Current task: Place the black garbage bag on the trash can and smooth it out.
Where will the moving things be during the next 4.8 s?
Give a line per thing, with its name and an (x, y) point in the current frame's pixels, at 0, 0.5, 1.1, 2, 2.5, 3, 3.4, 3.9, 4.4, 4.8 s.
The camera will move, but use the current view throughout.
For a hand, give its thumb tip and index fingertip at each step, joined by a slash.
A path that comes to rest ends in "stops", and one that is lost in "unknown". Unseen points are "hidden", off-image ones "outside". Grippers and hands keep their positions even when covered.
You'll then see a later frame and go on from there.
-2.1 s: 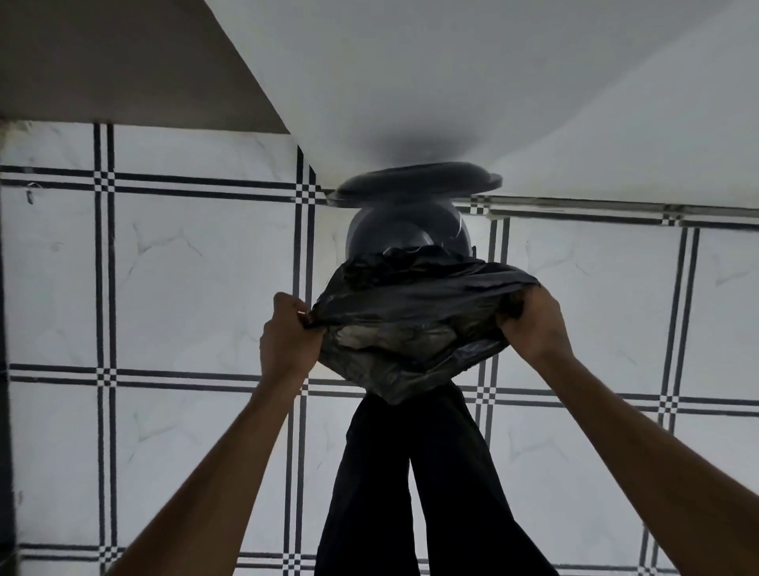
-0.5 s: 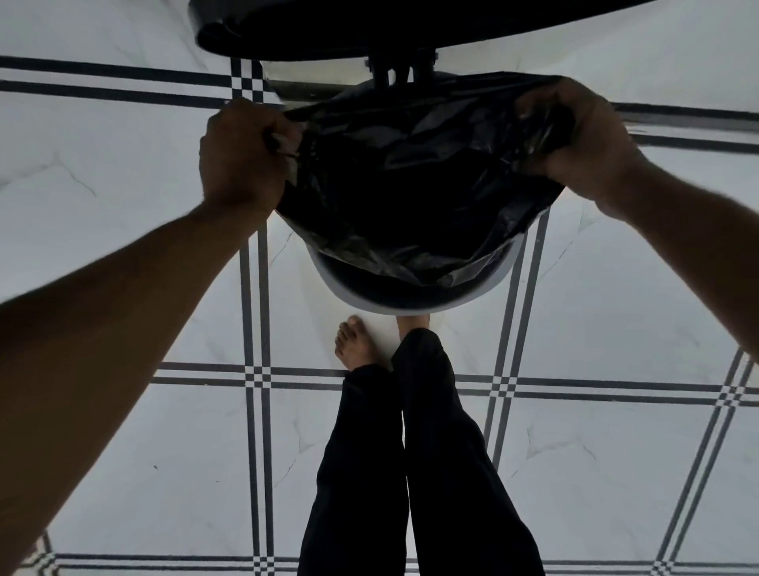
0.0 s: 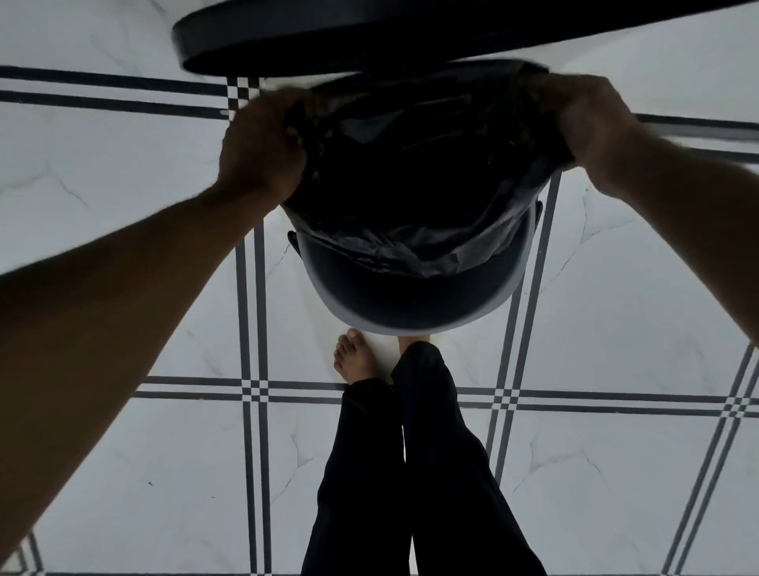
black garbage bag: (421, 169) (418, 183) (416, 188) (434, 194) (435, 192) (434, 195) (433, 194) (431, 217) (435, 196) (436, 199)
left hand: (280, 163)/(286, 111) (291, 235)/(301, 200) (306, 273)/(307, 279) (312, 264)/(316, 251) (319, 258)/(307, 244) (318, 263)/(335, 274) (351, 259)/(357, 256) (352, 294)/(337, 283) (351, 297)/(345, 256) (349, 298)/(350, 250)
right hand: (526, 105)/(507, 110) (546, 201)/(525, 200) (526, 279)/(533, 266) (522, 300)/(530, 292) (520, 300)/(525, 295) (523, 306)/(515, 304) (520, 303)/(512, 300) (507, 325)/(504, 322) (503, 307)/(500, 304) (498, 308)/(497, 303)

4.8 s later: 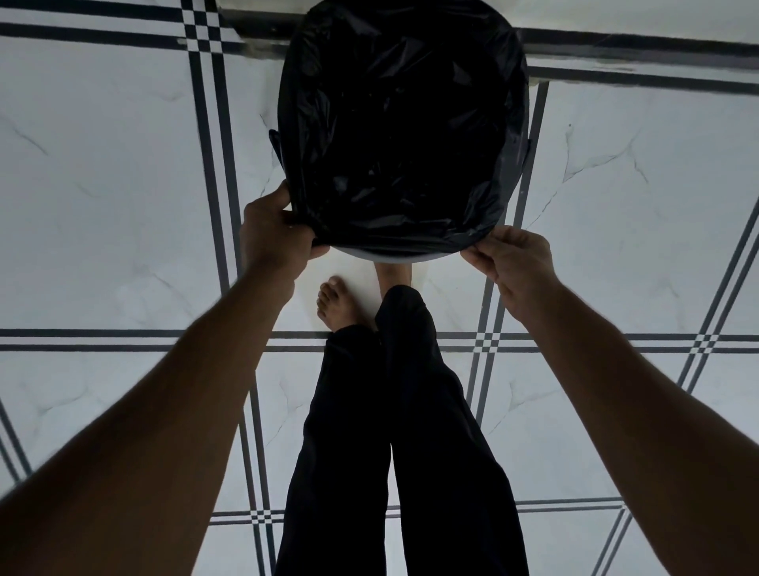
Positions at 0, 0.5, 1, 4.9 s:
black garbage bag: (403, 125) (404, 130) (402, 139) (380, 136)
left hand: (319, 233)/(317, 183) (313, 225)/(309, 182) (320, 231)/(316, 204) (297, 177)/(289, 186)

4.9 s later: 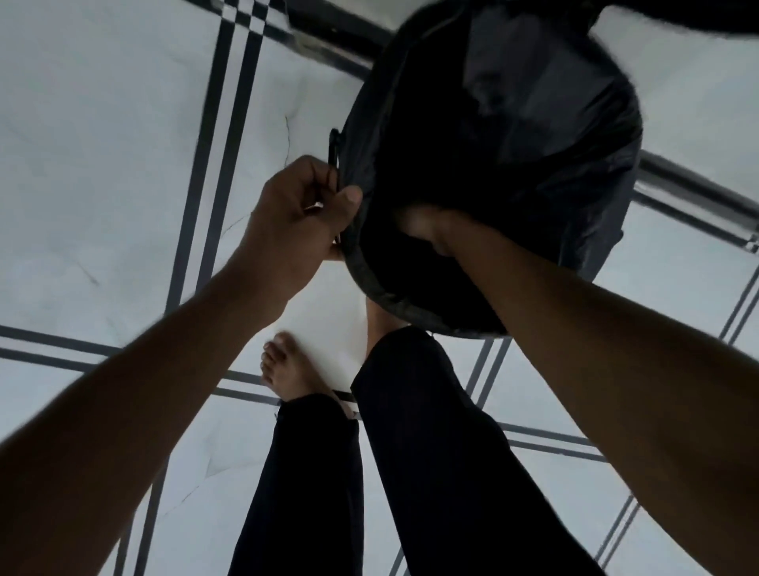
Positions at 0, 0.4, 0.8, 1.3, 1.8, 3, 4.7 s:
left hand: (353, 188)/(345, 197) (358, 183)/(348, 187) (357, 181)/(348, 187) (356, 186)/(349, 191) (355, 187)/(347, 193) (361, 186)/(344, 196) (398, 198)/(382, 232)

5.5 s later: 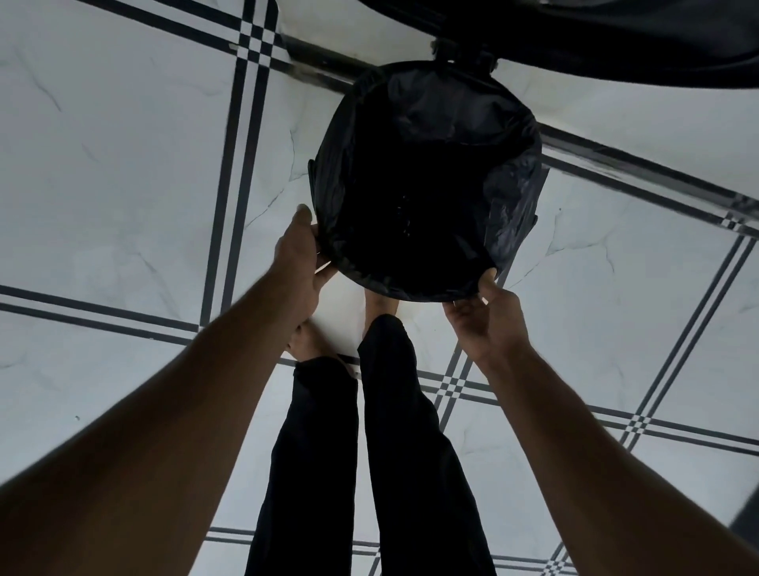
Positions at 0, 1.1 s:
left hand: (306, 209)/(338, 226) (255, 157)/(301, 183)
right hand: (476, 269)/(464, 263) (536, 226)/(527, 229)

